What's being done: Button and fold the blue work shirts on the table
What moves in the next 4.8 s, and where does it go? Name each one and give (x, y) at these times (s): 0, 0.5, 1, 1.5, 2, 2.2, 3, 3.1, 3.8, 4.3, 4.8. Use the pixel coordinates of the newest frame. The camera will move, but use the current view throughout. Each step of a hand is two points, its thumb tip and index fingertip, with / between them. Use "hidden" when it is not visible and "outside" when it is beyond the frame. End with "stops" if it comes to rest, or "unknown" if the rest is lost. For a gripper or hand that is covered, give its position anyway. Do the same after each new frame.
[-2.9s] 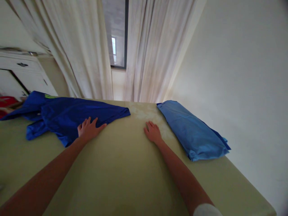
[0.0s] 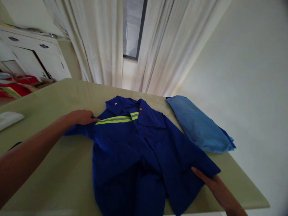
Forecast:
dark blue work shirt with reflective stripe: (140, 150) (135, 145) (131, 138) (132, 137) (133, 137) (132, 137) (132, 140) (132, 140) (134, 139) (134, 137) (136, 138)
left hand: (100, 121)/(94, 121) (110, 101)/(109, 98) (124, 110)/(122, 103) (128, 116)/(127, 111) (130, 168)/(141, 151) (125, 215)/(149, 179) (107, 118)/(104, 110) (105, 118)/(102, 110) (138, 116)/(140, 112) (137, 117)/(139, 113) (140, 118)/(139, 116)
right hand: (195, 164)/(196, 159) (171, 149)/(171, 141) (162, 153)/(161, 156) (158, 132)/(160, 128) (192, 113)/(193, 113) (158, 129)/(157, 123) (135, 141)/(132, 130) (135, 140)/(132, 130) (135, 138)/(135, 128) (136, 124)/(140, 114) (147, 122)/(145, 119)

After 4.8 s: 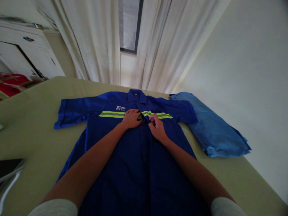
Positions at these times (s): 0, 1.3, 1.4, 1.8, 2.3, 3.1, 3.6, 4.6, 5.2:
dark blue work shirt with reflective stripe: (140, 144) (139, 144) (140, 144) (137, 138) (137, 141) (137, 145) (136, 145) (132, 134) (134, 138)
left hand: (142, 119)/(142, 117) (144, 123)/(147, 120) (143, 124)/(147, 118) (141, 116)/(143, 114) (146, 125)/(143, 128) (147, 124)/(143, 125) (144, 125)/(143, 125) (133, 122)/(137, 123) (143, 137)/(134, 141)
right hand: (151, 124)/(149, 121) (147, 124)/(146, 122) (148, 125)/(145, 123) (140, 143)/(142, 138) (142, 138)/(142, 139) (142, 135)/(142, 137) (141, 130)/(145, 133) (138, 160)/(134, 146) (132, 154)/(135, 148)

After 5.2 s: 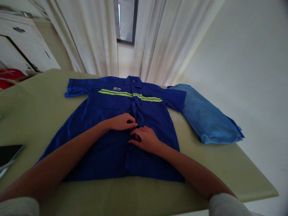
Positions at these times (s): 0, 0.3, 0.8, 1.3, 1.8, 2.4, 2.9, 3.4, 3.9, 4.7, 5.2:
dark blue work shirt with reflective stripe: (130, 127) (128, 128) (128, 130) (130, 122) (132, 131) (132, 137) (128, 133) (131, 133) (126, 129) stops
left hand: (138, 126)/(131, 130) (141, 121)/(133, 127) (142, 127)/(145, 125) (144, 140)/(148, 132) (162, 164)/(162, 142) (128, 112)/(125, 109) (122, 103)/(123, 98) (135, 106)/(134, 107) (132, 101)/(131, 105) (133, 97)/(133, 101) (133, 111)/(137, 107)
right hand: (129, 142)/(131, 136) (133, 137)/(132, 137) (137, 132)/(138, 131) (142, 126)/(141, 121) (148, 136)/(143, 118) (146, 122)/(141, 117) (132, 147)/(129, 126) (143, 123)/(138, 122) (132, 165)/(122, 144) (125, 181)/(122, 174) (125, 182)/(114, 179)

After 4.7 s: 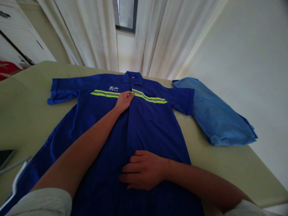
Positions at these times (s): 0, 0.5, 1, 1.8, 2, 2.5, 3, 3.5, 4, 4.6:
dark blue work shirt with reflective stripe: (128, 129) (129, 130) (128, 135) stops
left hand: (135, 93)/(134, 97) (135, 108)/(139, 103) unknown
right hand: (127, 189)/(124, 179) (127, 188)/(115, 186) (125, 116)/(124, 108) (138, 109)/(141, 109) (142, 108)/(140, 104) (141, 103)/(139, 102) (139, 110)/(138, 106) (140, 112)/(137, 110) (130, 117)/(135, 114) (135, 115)/(134, 115)

